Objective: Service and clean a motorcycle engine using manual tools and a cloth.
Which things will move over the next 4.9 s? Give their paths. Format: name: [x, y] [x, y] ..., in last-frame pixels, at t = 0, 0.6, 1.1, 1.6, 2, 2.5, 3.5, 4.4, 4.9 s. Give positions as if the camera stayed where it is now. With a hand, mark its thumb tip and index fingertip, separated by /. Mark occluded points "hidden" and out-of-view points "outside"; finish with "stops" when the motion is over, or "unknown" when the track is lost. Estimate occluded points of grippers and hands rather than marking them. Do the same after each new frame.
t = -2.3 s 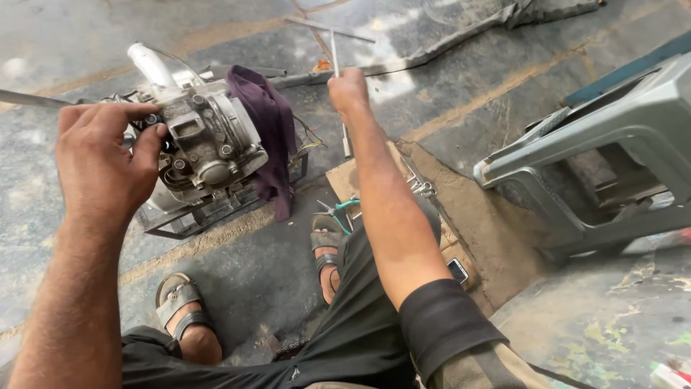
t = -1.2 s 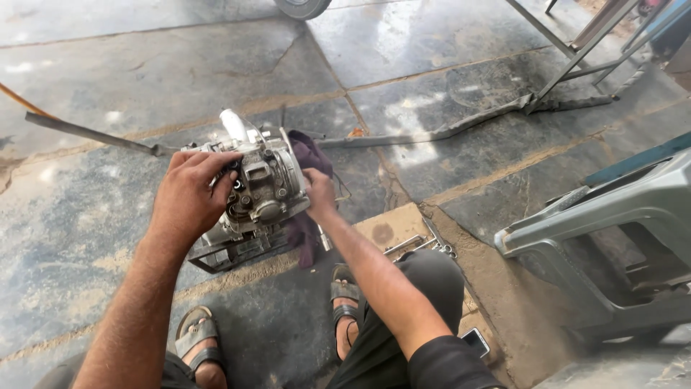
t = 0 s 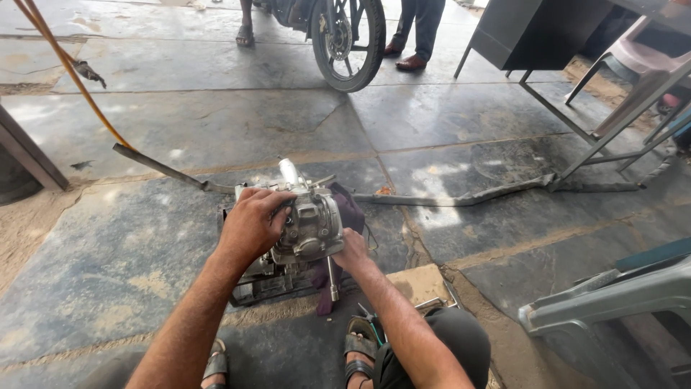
T-handle socket wrench: [329, 265] [329, 262] [327, 280] stops
left hand: [285, 212]/[291, 196] [287, 209]/[292, 194] [281, 206]/[294, 186] [287, 220]/[288, 201] [289, 229]/[289, 212] [296, 233]/[286, 191] [293, 235]/[292, 193] [291, 240]/[295, 202] [293, 236]/[295, 199]
right hand: [321, 241]/[326, 240] [318, 278]/[347, 249] [355, 251]/[371, 226] [327, 184]/[328, 166] [279, 212]/[287, 205] [292, 217]/[312, 212] [295, 226]/[299, 218] [287, 227]/[298, 214] [291, 223]/[301, 213]

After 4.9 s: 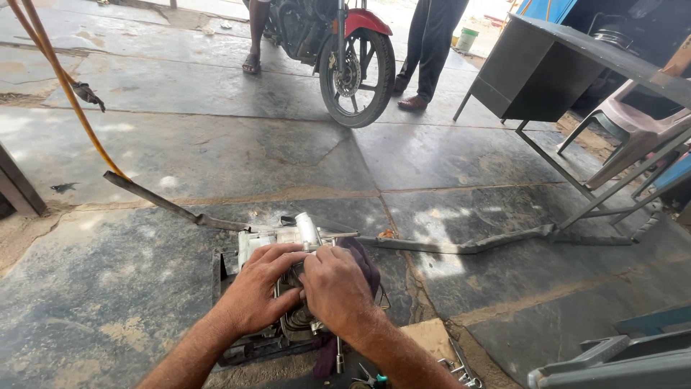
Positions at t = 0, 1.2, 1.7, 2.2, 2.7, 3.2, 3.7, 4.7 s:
right hand: [301, 279]/[312, 269] [302, 284]/[305, 272] [312, 282]/[315, 270] [314, 283]/[312, 263] [307, 280]/[314, 265] [313, 278]/[320, 266] [311, 273]/[323, 271] [324, 255]/[327, 257]

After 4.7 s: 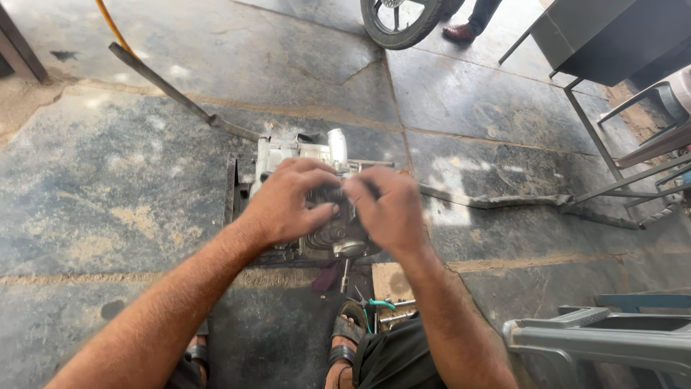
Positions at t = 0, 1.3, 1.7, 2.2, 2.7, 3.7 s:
left hand: [330, 206]/[332, 186] [324, 207]/[326, 181] [323, 197]/[326, 178] [323, 196]/[323, 179] [323, 198]/[324, 182] [314, 200]/[317, 179]
right hand: [353, 178]/[354, 179] [327, 193]/[335, 183] [330, 187]/[339, 183] [329, 191]/[333, 187] [324, 195]/[332, 185] [324, 196]/[322, 185]

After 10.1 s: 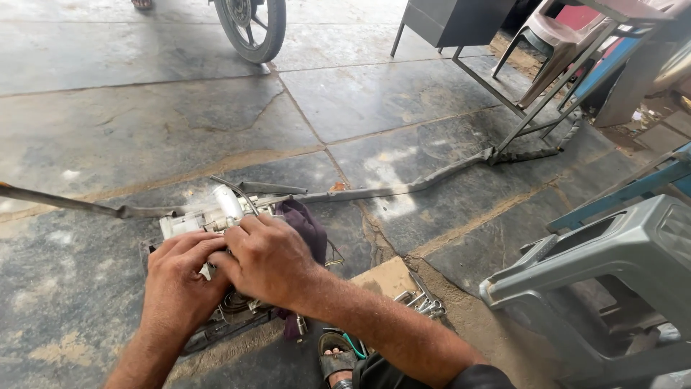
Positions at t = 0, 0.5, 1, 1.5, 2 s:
left hand: [228, 263]/[222, 244] [223, 260]/[218, 242] [236, 267]/[225, 245] [218, 255]/[213, 233] [230, 248]/[217, 236]
right hand: [221, 257]/[232, 248] [229, 260]/[233, 247] [247, 248]/[237, 238] [201, 251]/[211, 229] [208, 226]/[220, 219]

